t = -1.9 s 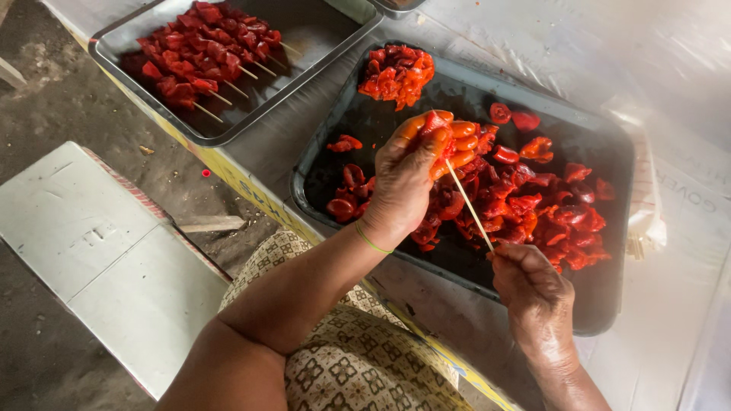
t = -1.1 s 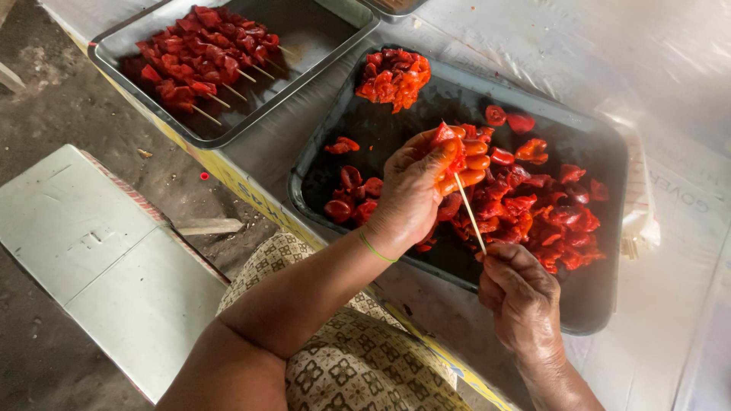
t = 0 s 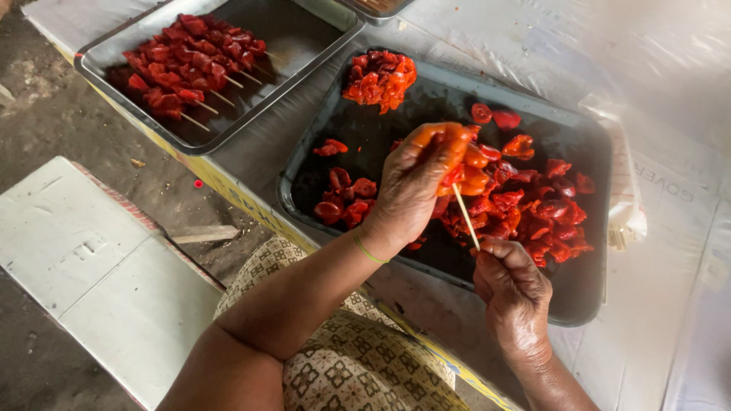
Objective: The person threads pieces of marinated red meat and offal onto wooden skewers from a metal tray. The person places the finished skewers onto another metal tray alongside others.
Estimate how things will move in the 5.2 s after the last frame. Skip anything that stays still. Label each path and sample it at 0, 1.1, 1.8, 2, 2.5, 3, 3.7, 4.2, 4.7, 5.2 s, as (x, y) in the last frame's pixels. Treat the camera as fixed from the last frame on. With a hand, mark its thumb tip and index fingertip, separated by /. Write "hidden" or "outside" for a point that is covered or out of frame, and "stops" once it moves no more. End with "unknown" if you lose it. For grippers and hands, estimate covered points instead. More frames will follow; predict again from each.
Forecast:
wooden skewer: (459, 200) (446, 182) (625, 183) outside outside outside (700, 176) (457, 176) (454, 180) (452, 181)
orange-red meat piece: (452, 174) (469, 210) (622, 200) outside outside outside (689, 208) (498, 229) (493, 229) (488, 230)
smooth red meat piece: hidden hidden hidden hidden hidden (480, 95) (506, 111) (397, 88) (404, 101) (409, 112)
left hand: (449, 142)/(461, 133) (460, 191)/(479, 194) (515, 150)/(507, 134) (504, 130)/(505, 121) (505, 129)/(502, 128) (460, 108)/(469, 112) (515, 121)/(512, 127) (408, 100)/(412, 90) (414, 110)/(419, 99) (421, 118)/(424, 105)
right hand: (487, 255)/(483, 249) (482, 252)/(475, 248) (646, 243)/(620, 247) outside outside (730, 244)/outside (676, 240)/(670, 246) (519, 259)/(513, 252) (512, 259)/(508, 251) (504, 259)/(501, 251)

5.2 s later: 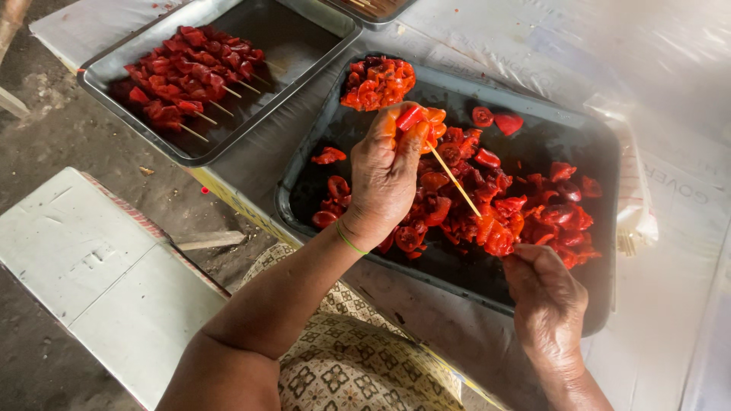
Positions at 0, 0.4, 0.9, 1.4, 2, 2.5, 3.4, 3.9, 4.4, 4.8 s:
wooden skewer: (457, 184) (456, 184) (458, 185) (460, 188) (461, 190) (462, 188) (461, 191) (473, 179) outside outside
orange-red meat piece: (495, 233) (492, 233) (494, 234) (497, 238) (494, 238) (492, 236) (487, 238) (501, 235) outside outside
smooth red meat piece: (410, 118) (411, 118) (411, 111) (419, 126) (422, 130) (429, 129) (444, 157) (491, 210) (608, 207) (719, 204)
left hand: (423, 123)/(425, 110) (426, 123)/(428, 111) (418, 120)/(423, 106) (421, 121)/(437, 121) (423, 125)/(442, 127) (438, 141)/(445, 125) (428, 124)/(450, 122) (481, 182)/(502, 181) (511, 108)/(513, 96) (497, 123)/(508, 122)
right hand: (512, 262)/(508, 254) (509, 261)/(504, 254) (512, 263)/(507, 253) (517, 263)/(512, 257) (513, 263)/(510, 257) (510, 262)/(502, 257) (504, 263)/(498, 259) (509, 254)/(503, 250) outside outside

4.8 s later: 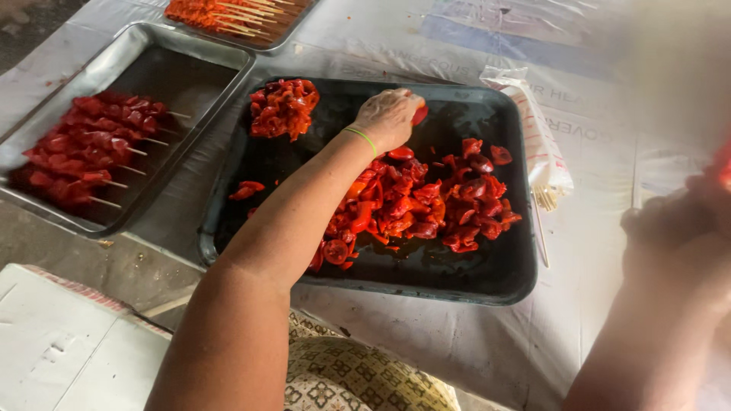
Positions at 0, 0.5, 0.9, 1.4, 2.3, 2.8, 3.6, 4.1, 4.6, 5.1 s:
wooden skewer: (726, 162) (712, 122) (704, 107) (517, 123) (377, 199) (376, 202) (378, 203) (382, 201) (385, 199) (424, 174)
orange-red meat piece: (723, 172) (699, 162) (686, 157) (535, 176) (422, 229) (422, 233) (424, 233) (427, 230) (430, 229) (463, 206)
smooth red meat piece: (578, 152) (715, 113) (705, 100) (518, 134) (389, 205) (389, 209) (391, 210) (394, 209) (399, 208) (432, 181)
red marinated meat chunk: hidden hidden hidden (369, 131) (302, 163) (293, 167) (299, 174) (309, 176) (293, 172) (288, 152)
left hand: (404, 116)/(415, 112) (419, 141)/(424, 136) (435, 152)/(440, 147) (358, 114)/(369, 120) (285, 155)/(297, 140) (282, 160)/(285, 140) (289, 170)/(291, 143) (300, 167)/(309, 149) (284, 149)/(294, 138) (292, 141)/(296, 139)
right hand: (692, 192)/(702, 224) (670, 190)/(678, 208) (663, 185)/(666, 200) (551, 206)/(546, 210) (444, 250)/(444, 240) (442, 254)/(443, 246) (445, 254)/(447, 246) (453, 245)/(445, 245) (454, 250)/(454, 250) (482, 241)/(477, 241)

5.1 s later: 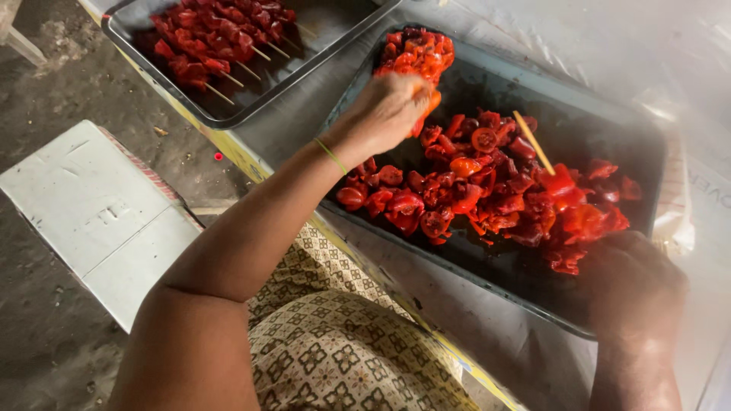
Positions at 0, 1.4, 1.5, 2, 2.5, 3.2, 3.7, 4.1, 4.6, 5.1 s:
wooden skewer: (553, 175) (612, 159) (610, 163) (612, 158) (597, 160) (505, 192) (491, 193) (490, 190) (496, 187) (490, 185)
orange-red meat piece: (585, 220) (631, 210) (627, 213) (631, 209) (617, 208) (542, 235) (529, 234) (527, 232) (534, 229) (524, 229)
smooth red meat piece: (560, 185) (613, 169) (612, 171) (615, 168) (600, 169) (513, 201) (500, 201) (499, 198) (505, 196) (497, 195)
folded red meat piece: hidden hidden hidden hidden (448, 148) (429, 122) (437, 127) (450, 134) (455, 131) (461, 135)
left hand: (437, 95)/(436, 95) (473, 157)/(475, 164) (487, 173)/(493, 177) (466, 146)/(470, 144) (441, 160)/(437, 154) (424, 118)/(429, 95) (432, 121)/(436, 101) (444, 129)/(450, 109) (444, 120)/(453, 110) (450, 128)/(459, 109)
right hand: (592, 262)/(588, 260) (648, 248)/(641, 241) (642, 248)/(634, 242) (654, 240)/(644, 236) (630, 247)/(623, 240) (569, 270)/(560, 261) (549, 261)/(548, 255) (546, 258)/(550, 250) (556, 256)/(551, 253) (544, 256)/(540, 250)

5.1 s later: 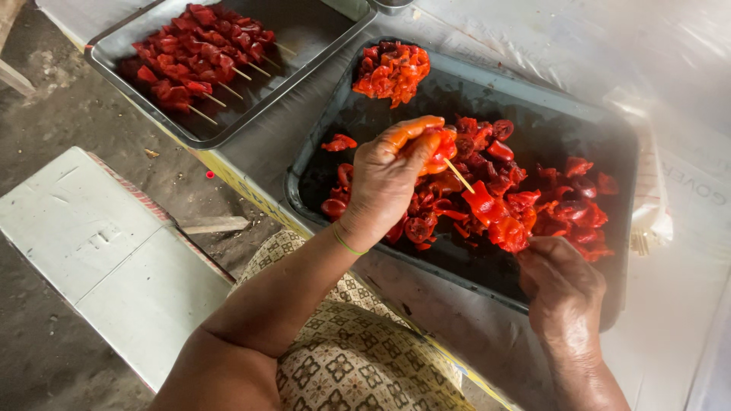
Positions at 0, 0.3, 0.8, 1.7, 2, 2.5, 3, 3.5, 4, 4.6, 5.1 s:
wooden skewer: (473, 192) (471, 191) (477, 187) outside outside (724, 152) outside outside (618, 150) (462, 182) (455, 184)
orange-red meat piece: (508, 233) (505, 233) (504, 230) outside (722, 212) (714, 207) outside outside (630, 208) (514, 239) (509, 241)
smooth red meat piece: (481, 201) (479, 200) (485, 200) outside (727, 170) (719, 167) outside outside (622, 171) (488, 212) (483, 215)
folded red meat piece: (441, 146) (445, 146) (470, 170) outside outside (729, 125) outside outside (615, 131) (463, 187) (458, 189)
glossy red meat piece: hidden hidden hidden hidden hidden hidden hidden hidden (452, 133) (403, 127) (404, 128)
left hand: (429, 139)/(437, 121) (425, 131)/(442, 126) (459, 169)/(466, 171) (502, 156)/(508, 160) (495, 161)/(498, 162) (514, 216)/(532, 204) (485, 145)/(503, 147) (496, 199)/(494, 196) (456, 132)/(458, 126) (401, 121)/(398, 111) (411, 129)/(409, 121)
right hand: (528, 258)/(524, 253) (526, 258)/(521, 249) (521, 252)/(517, 248) (714, 262)/(709, 253) (720, 242)/(707, 241) (713, 244)/(705, 239) (694, 267)/(696, 255) (726, 252)/(712, 244) (626, 252)/(631, 242) (537, 261)/(529, 254) (533, 263)/(523, 256)

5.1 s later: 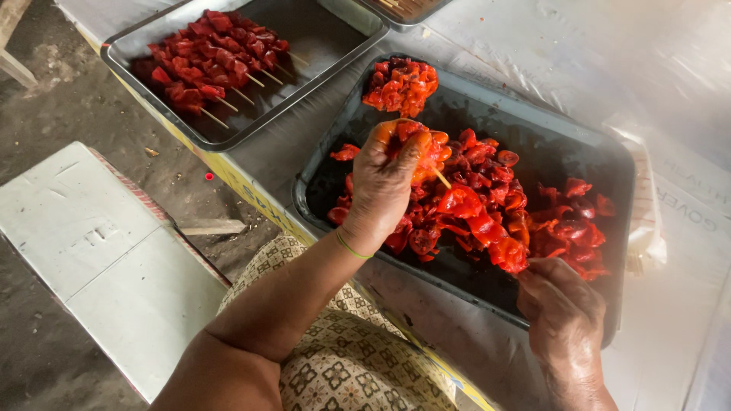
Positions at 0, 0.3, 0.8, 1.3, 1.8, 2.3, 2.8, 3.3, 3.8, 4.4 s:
wooden skewer: (458, 196) (459, 195) (465, 198) (463, 200) (466, 204) (470, 206) (469, 206) (474, 205) (465, 207) (470, 204)
orange-red meat piece: (508, 253) (506, 253) (507, 252) (503, 252) (503, 254) (502, 253) (495, 247) stops
folded red meat piece: (460, 201) (460, 200) (463, 197) (461, 199) (464, 202) (466, 203) (470, 200) (476, 199) (459, 200) (472, 204)
glossy red meat piece: (413, 139) (420, 141) (436, 153) (445, 165) (451, 173) (455, 177) (444, 164) (448, 161) (450, 173) (446, 164)
left hand: (420, 141)/(418, 133) (426, 146)/(425, 138) (439, 157)/(443, 140) (431, 151)/(446, 142) (438, 161)/(453, 150) (441, 165)/(456, 148) (463, 185)/(475, 174) (465, 180)/(476, 161) (433, 160)/(457, 145) (461, 188)/(470, 173)
right hand: (532, 276)/(522, 269) (530, 275)/(522, 267) (528, 273)/(518, 266) (524, 272)/(515, 265) (523, 272)/(515, 266) (521, 272)/(516, 269) (512, 268)/(508, 262) stops

